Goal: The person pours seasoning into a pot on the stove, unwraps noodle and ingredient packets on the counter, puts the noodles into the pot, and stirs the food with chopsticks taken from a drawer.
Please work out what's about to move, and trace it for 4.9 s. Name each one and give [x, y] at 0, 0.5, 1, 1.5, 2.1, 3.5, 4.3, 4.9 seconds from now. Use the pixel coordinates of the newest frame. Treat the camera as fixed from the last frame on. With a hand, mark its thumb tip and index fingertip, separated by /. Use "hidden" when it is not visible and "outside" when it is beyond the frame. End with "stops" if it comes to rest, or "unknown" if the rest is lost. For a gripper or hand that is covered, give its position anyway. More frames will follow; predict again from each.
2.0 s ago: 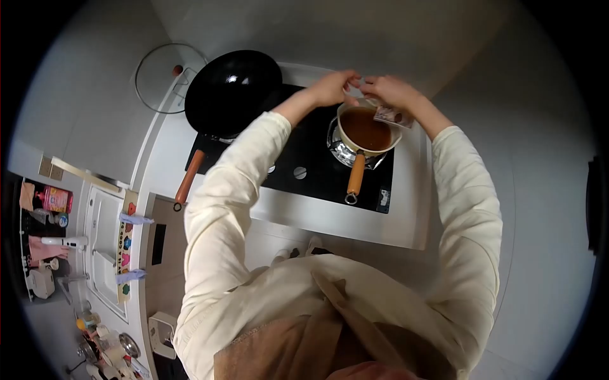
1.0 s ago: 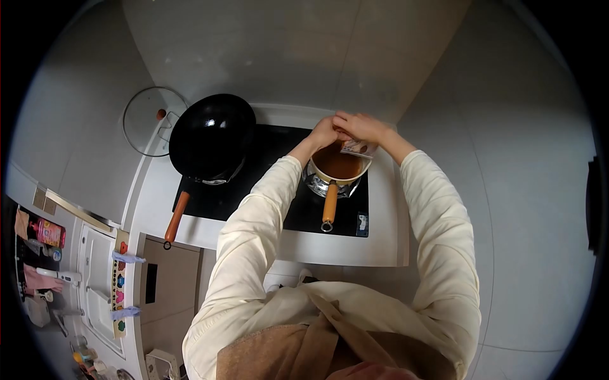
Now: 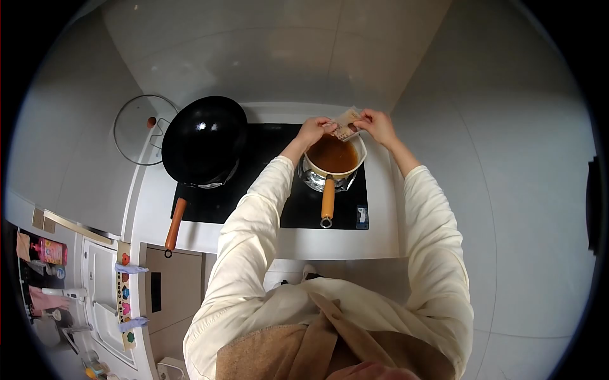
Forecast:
left hand: [336, 125]/[335, 125] [335, 125]/[334, 124] [337, 126]/[335, 125] [335, 128]/[333, 126] [335, 127]/[332, 124] [333, 117]/[328, 113] [326, 132]/[321, 130] [334, 127]/[332, 127]
right hand: [355, 124]/[360, 121] [353, 131]/[352, 123] [350, 136]/[350, 124] [348, 120]/[352, 120] [345, 130]/[347, 123] [364, 126]/[367, 125] [357, 128]/[356, 128] [356, 122]/[360, 116]

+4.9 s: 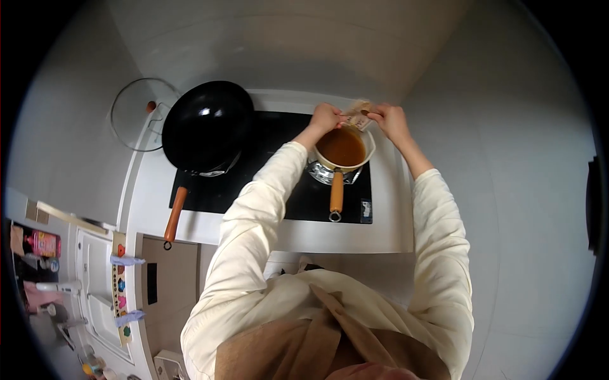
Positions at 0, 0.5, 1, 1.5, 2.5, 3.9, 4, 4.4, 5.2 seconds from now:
clear sachet of brown sauce: [358, 115] [356, 119] [357, 120] [354, 124] [356, 123] [347, 121] [348, 121] [349, 118] [361, 109]
left hand: [345, 119]/[342, 119] [345, 120]/[342, 121] [347, 123]/[343, 123] [347, 119]/[342, 120] [344, 119]/[340, 120] [332, 123]/[329, 125] [332, 122]/[328, 124] [333, 121]/[329, 126] [341, 111]/[336, 115]
right hand: [369, 117]/[373, 111] [360, 111]/[366, 107] [361, 111]/[362, 107] [356, 115]/[359, 110] [373, 122]/[373, 120] [240, 189]/[240, 180] [242, 190]/[244, 181] [272, 248]/[276, 237] unknown

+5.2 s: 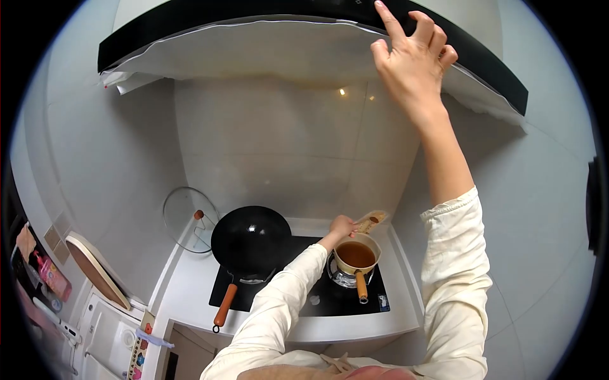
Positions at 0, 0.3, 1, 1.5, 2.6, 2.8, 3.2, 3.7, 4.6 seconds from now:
clear sachet of brown sauce: [371, 221] [375, 220] [368, 234] [368, 242] [365, 240] [368, 243] [375, 238] [371, 240] hidden
left hand: [359, 225]/[355, 229] [361, 225]/[357, 229] [354, 237]/[351, 235] [361, 240]/[358, 240] [360, 236]/[358, 231] [364, 237]/[361, 231] [374, 231]/[375, 218] [337, 286]/[332, 276] unknown
right hand: [385, 41]/[388, 7] [357, 35]/outside [348, 193]/[352, 184] [374, 235]/[372, 233] [371, 240]/[370, 238] [371, 241]/[373, 240] [376, 238]/[374, 241] [374, 243]/[365, 241] unknown

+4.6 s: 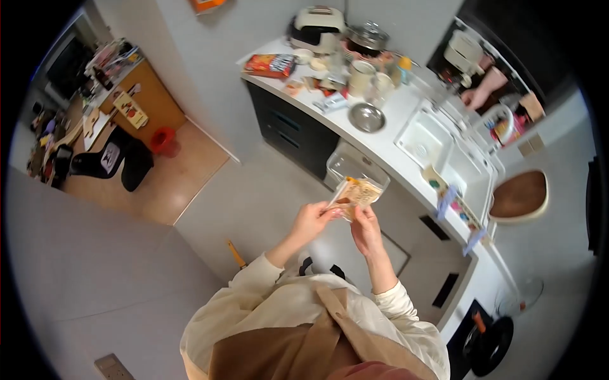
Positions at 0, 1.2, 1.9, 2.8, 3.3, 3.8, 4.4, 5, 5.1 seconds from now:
clear sachet of brown sauce: [356, 196] [131, 154] [145, 141] hidden hidden hidden hidden hidden hidden
beige and orange seasoning powder sachet: [293, 87] [293, 87] [293, 87] [293, 87] [293, 87] [293, 87] [295, 88] [308, 61] [309, 57]
left hand: [335, 210]/[338, 207] [131, 162]/[133, 165] [144, 144]/[144, 147] [147, 125]/[151, 127] [160, 120]/[166, 123] [239, 103]/[248, 101] [287, 92]/[287, 84] [302, 62]/[308, 64] [303, 59]/[310, 60]
right hand: [358, 207]/[352, 194] [162, 119]/[163, 122] [168, 120]/[171, 124] [169, 126]/[167, 132] [172, 173]/[173, 176] [252, 127]/[258, 133] [297, 90]/[305, 95] [325, 62]/[322, 63] [332, 57]/[330, 57]

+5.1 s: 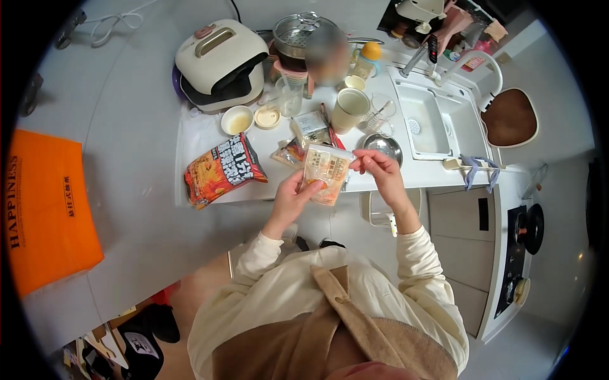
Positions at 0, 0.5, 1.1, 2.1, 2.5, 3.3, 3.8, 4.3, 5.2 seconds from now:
beige and orange seasoning powder sachet: [325, 174] [339, 200] [349, 218] [350, 179] [462, 250] [525, 308] [531, 299] stops
left hand: [319, 183]/[321, 171] [331, 189]/[341, 186] [344, 203]/[343, 202] [339, 160]/[348, 167] [468, 234]/[468, 238] [519, 310]/[518, 310] [527, 289]/[526, 289] [532, 275]/[532, 275] [525, 277]/[525, 275]
right hand: [365, 158]/[354, 152] [357, 191]/[356, 185] [356, 208]/[358, 201] [405, 208]/[402, 206] [445, 253]/[442, 249] [521, 314]/[519, 312] [532, 299]/[530, 302] stops

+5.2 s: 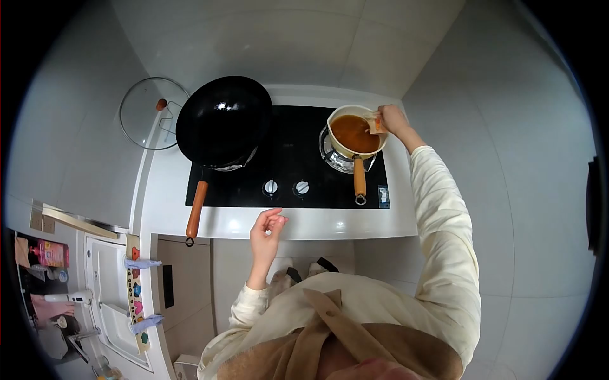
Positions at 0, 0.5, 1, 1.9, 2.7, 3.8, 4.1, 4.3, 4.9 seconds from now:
beige and orange seasoning powder sachet: [375, 123] [374, 124] [372, 125] [175, 331] outside outside outside outside hidden
left hand: [282, 218]/[281, 212] [270, 235]/[269, 229] [262, 261]/[259, 253] outside/[205, 378] outside outside outside outside outside
right hand: [379, 116]/[381, 114] [378, 117]/[378, 115] [378, 118]/[379, 117] [189, 339]/[172, 325] outside outside outside outside outside

